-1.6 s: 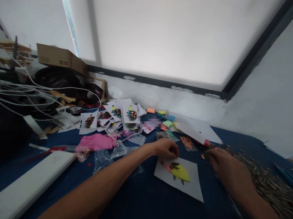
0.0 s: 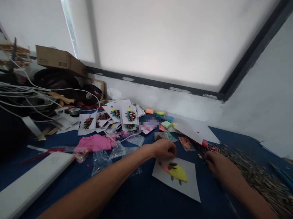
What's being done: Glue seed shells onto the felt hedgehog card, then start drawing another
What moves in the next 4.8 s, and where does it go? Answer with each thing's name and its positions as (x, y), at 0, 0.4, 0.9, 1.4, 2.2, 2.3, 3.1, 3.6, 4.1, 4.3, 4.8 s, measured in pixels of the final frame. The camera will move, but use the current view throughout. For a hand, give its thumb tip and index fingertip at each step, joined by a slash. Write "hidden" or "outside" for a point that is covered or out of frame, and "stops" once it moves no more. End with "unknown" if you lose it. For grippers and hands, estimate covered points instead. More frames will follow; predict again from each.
white card with yellow felt hedgehog: (177, 176) (177, 175) (177, 174) (176, 174) (175, 174) (175, 174) (178, 173) (178, 171) (178, 170) stops
left hand: (172, 157)/(173, 157) (172, 154)/(175, 154) (174, 160)/(172, 159) (173, 163)/(172, 161) (173, 165)/(172, 162) (173, 164)/(172, 162) (167, 155)/(169, 155) (168, 151)/(169, 152) (170, 148)/(173, 150) stops
right hand: (207, 159)/(205, 162) (204, 152)/(203, 154) (187, 162)/(188, 170) (179, 166)/(178, 170) (176, 165)/(178, 174) (176, 165)/(178, 173) (195, 159)/(193, 158) (198, 162)/(192, 162) (192, 157)/(193, 162) (184, 164)/(180, 165) (180, 163)/(175, 167)

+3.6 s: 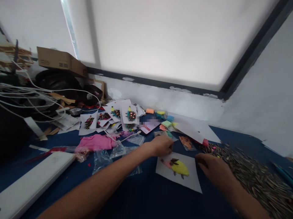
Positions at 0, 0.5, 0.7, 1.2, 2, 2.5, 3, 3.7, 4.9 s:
right hand: (199, 161)/(193, 162) (193, 156)/(194, 161) (184, 163)/(181, 164) (180, 163)/(176, 166) (181, 164)/(174, 165) (188, 158)/(188, 163) (209, 161)/(209, 167) (184, 161)/(181, 165) (180, 165)/(175, 167)

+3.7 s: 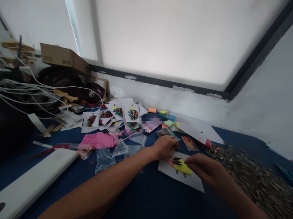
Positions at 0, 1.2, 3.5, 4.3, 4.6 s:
right hand: (188, 162)/(184, 165) (183, 165)/(177, 167) (219, 168)/(218, 173) (197, 156)/(193, 157) (191, 161)/(186, 158)

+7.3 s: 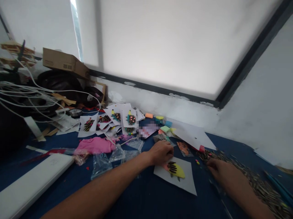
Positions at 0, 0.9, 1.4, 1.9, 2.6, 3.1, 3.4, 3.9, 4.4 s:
right hand: (208, 165)/(206, 169) (189, 165)/(187, 170) (182, 166)/(178, 169) (179, 163)/(176, 168) (184, 162)/(178, 164) (204, 163)/(201, 166) (207, 163)/(203, 164) (204, 161)/(200, 162) (209, 161)/(205, 163)

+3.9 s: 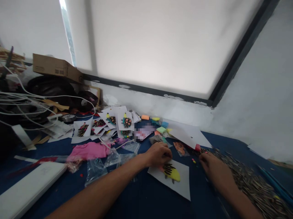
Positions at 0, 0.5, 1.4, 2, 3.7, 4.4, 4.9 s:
right hand: (200, 159)/(197, 160) (204, 159)/(201, 161) (182, 164)/(178, 167) (179, 165)/(176, 170) (208, 166)/(210, 172) (206, 161)/(207, 164) unknown

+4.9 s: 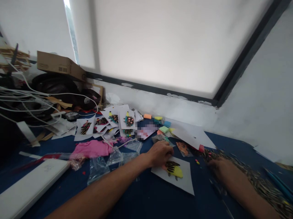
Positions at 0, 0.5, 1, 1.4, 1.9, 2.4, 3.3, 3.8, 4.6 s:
striped sunflower seed shell: hidden hidden (184, 168) (180, 166) (180, 166) (177, 166) hidden hidden hidden

